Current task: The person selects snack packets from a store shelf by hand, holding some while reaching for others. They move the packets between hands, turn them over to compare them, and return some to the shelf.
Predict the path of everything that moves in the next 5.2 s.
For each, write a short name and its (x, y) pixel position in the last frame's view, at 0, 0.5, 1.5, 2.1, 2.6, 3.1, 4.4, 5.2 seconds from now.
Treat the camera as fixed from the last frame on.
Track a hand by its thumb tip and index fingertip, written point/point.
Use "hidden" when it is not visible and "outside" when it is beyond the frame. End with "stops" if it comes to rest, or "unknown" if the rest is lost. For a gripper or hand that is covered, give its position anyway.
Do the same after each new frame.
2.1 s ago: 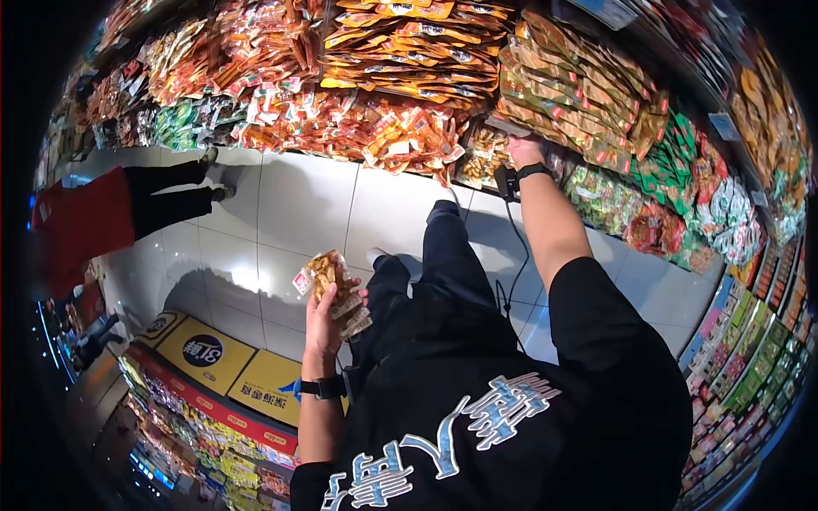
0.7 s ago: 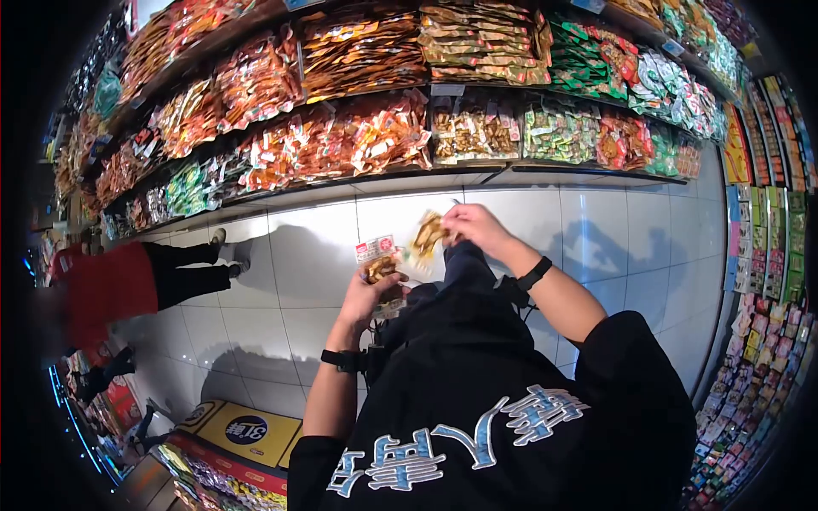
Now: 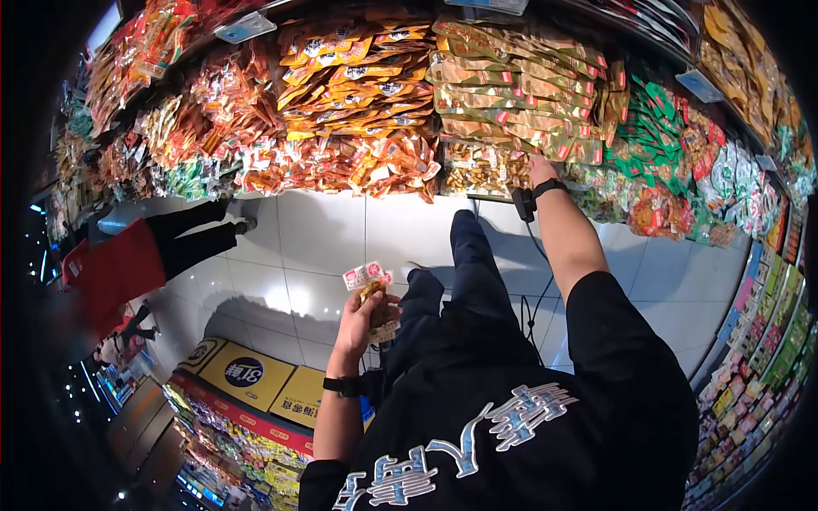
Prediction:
clear packet of golden snacks: (367, 286) (366, 290) (521, 197) (490, 193) (502, 168) (481, 169) hidden hidden
clear packet of golden snacks: (380, 313) (368, 318) (357, 307) (384, 301) (381, 305) (380, 309) (526, 177) (528, 177)
left hand: (379, 294)/(385, 285) (365, 308)/(374, 291) (362, 305)/(369, 301) (388, 294)/(396, 291) (384, 298)/(391, 295) (382, 304)/(390, 299) (392, 293)/(402, 287) (375, 282)/(387, 275)
right hand: (526, 160)/(529, 161) (481, 204)/(476, 201) (530, 212)/(532, 208) (503, 201)/(501, 200) (512, 172)/(514, 171) (499, 162)/(499, 153) (542, 177)/(539, 171) (535, 211)/(539, 199)

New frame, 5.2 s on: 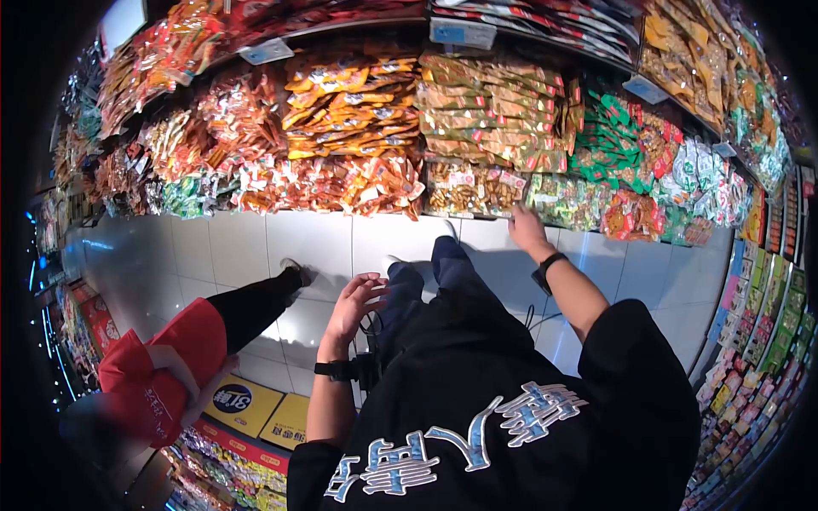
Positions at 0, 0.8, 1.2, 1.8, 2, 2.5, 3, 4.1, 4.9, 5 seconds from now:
clear packet of golden snacks: hidden hidden hidden hidden hidden hidden hidden (144, 321) (337, 372) (368, 380)
left hand: (370, 282)/(380, 277) (214, 300)/(221, 291) (193, 308)/(198, 300) (171, 284)/(178, 278) (168, 281)/(175, 274) (169, 281)/(175, 275) (164, 281)/(171, 275) (142, 339)/(149, 310) (351, 401)/(346, 352) (391, 405)/(396, 368)
right hand: (512, 222)/(515, 211) (258, 202)/(264, 192) (158, 169)/(159, 149) (154, 151)/(146, 131) (147, 146)/(146, 130) (153, 138)/(149, 128) (136, 141)/(128, 138) (159, 333)/(154, 318) (355, 394)/(359, 383) (379, 401)/(386, 390)

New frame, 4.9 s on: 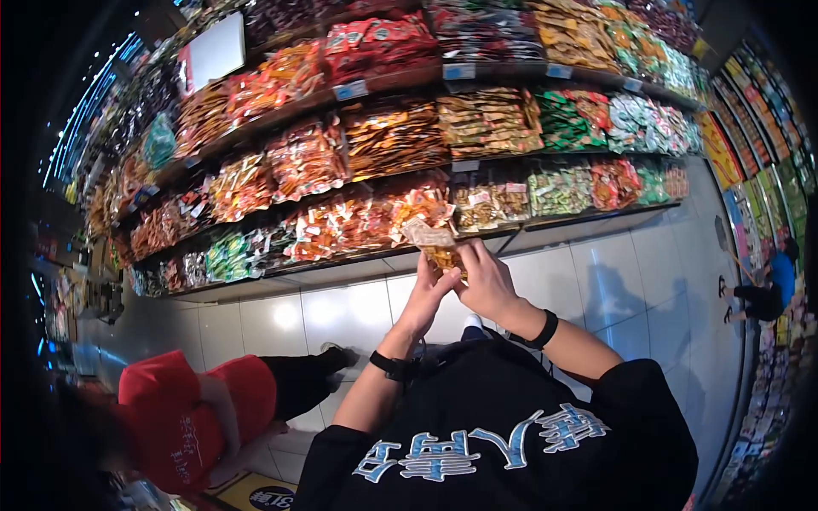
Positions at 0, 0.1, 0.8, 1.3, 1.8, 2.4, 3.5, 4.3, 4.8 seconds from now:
clear packet of golden snacks: (437, 249) (464, 254) (465, 254) (421, 257) (432, 251) (444, 224) (454, 251) stops
clear packet of golden snacks: hidden hidden (480, 240) (502, 199) (490, 193) hidden hidden hidden hidden
clear packet of golden snacks: hidden hidden hidden (436, 263) (452, 254) (467, 235) (517, 199) (510, 191) hidden
left hand: (455, 269)/(440, 244) (490, 265)/(483, 253) (473, 263)/(475, 252) (439, 260)/(438, 258) (455, 250)/(451, 250) (468, 227)/(464, 223) (476, 247)/(470, 251) stops
right hand: (455, 276)/(459, 247) (478, 282)/(482, 253) (487, 246)/(487, 246) (496, 203)/(496, 206) (481, 189)/(482, 190) (475, 223)/(472, 229) (513, 184)/(514, 189) (511, 187)/(511, 181) (511, 201)/(508, 182)

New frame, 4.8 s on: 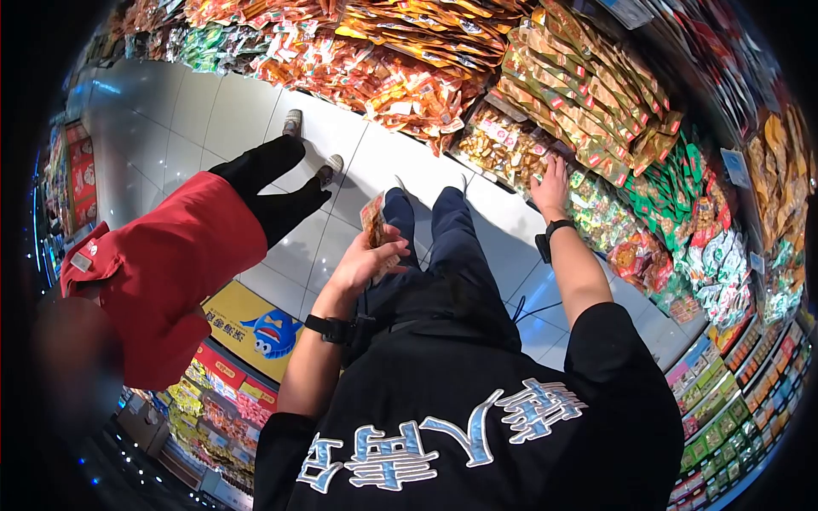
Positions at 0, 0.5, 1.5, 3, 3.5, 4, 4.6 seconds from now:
clear packet of golden snacks: (373, 227) (408, 242) (499, 140) hidden hidden hidden hidden
left hand: (401, 243)/(398, 234) (418, 253)/(429, 253) (375, 247)/(384, 249) (356, 261)/(366, 261) (347, 279)/(357, 277) (301, 318)/(310, 312) (309, 261)/(320, 255)
right hand: (533, 177)/(552, 156) (439, 228)/(427, 215) (525, 132)/(517, 129) (472, 195)/(471, 173) (470, 191)/(475, 180) (443, 211)/(453, 200) (474, 279)/(478, 276)

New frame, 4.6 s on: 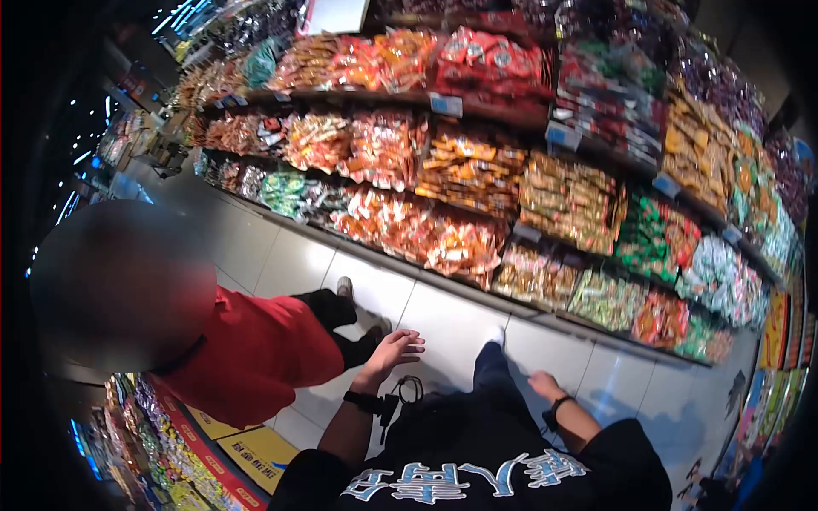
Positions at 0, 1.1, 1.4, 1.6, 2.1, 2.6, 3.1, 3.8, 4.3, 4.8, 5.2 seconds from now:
clear packet of golden snacks: hidden hidden hidden hidden hidden (307, 113) (289, 116) (308, 134) (477, 229) (419, 313) (414, 331)
clear packet of golden snacks: hidden hidden hidden hidden hidden hidden hidden (347, 131) (516, 257) (468, 350) (533, 299)
clear packet of golden snacks: hidden hidden hidden hidden hidden hidden (308, 112) (327, 109) (514, 213) (446, 304) (437, 327)
left hand: (412, 335)/(418, 336) (321, 121)/(306, 129) (330, 115)/(308, 131) (333, 117)/(313, 122) (325, 111)/(314, 112) (317, 112)/(313, 119) (299, 116)/(298, 122) (322, 149)/(320, 141) (492, 263)/(492, 252) (432, 323)/(437, 324) (426, 340)/(429, 343)
right hand: (528, 381)/(531, 380) (517, 306)/(516, 310) (507, 304)/(512, 303) (506, 306)/(508, 303) (503, 288)/(504, 291) (492, 279)/(492, 286) (501, 284)/(502, 287) (490, 250)/(491, 234) (512, 248)/(505, 231) (463, 333)/(464, 329) (545, 298)/(543, 302)

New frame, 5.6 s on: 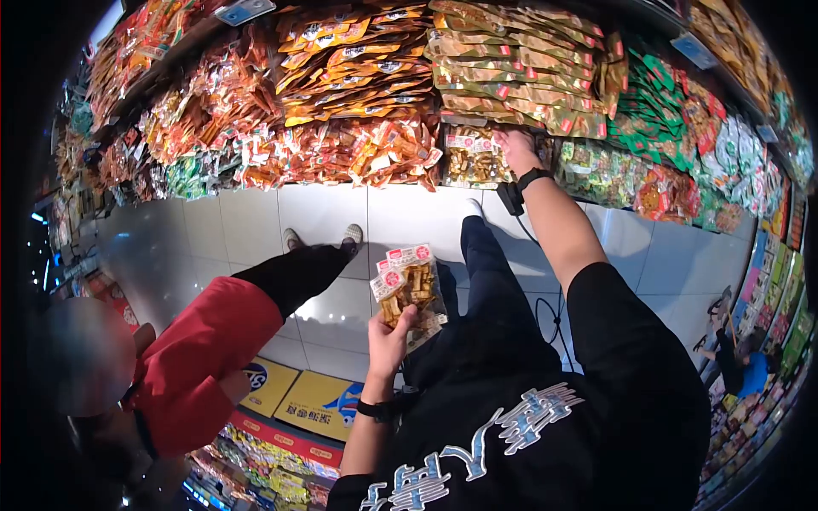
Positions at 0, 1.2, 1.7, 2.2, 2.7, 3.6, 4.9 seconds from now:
clear packet of golden snacks: (394, 301) (411, 300) (412, 319) (409, 326) (395, 397) (382, 358) (386, 343)
clear packet of golden snacks: (418, 281) (531, 150) (526, 146) hidden hidden hidden hidden
clear packet of golden snacks: hidden hidden hidden hidden (402, 350) (521, 182) hidden
left hand: (412, 307)/(415, 304) (424, 306)/(430, 307) (425, 325)/(430, 325) (421, 337)/(426, 332) (404, 409)/(412, 401) (387, 362)/(391, 353) (382, 360)/(377, 313)
right hand: (506, 131)/(506, 126) (539, 142)/(536, 142) (544, 128)/(536, 128) (494, 219)/(486, 220) (408, 360)/(402, 351) (534, 184)/(532, 186) (393, 325)/(390, 308)

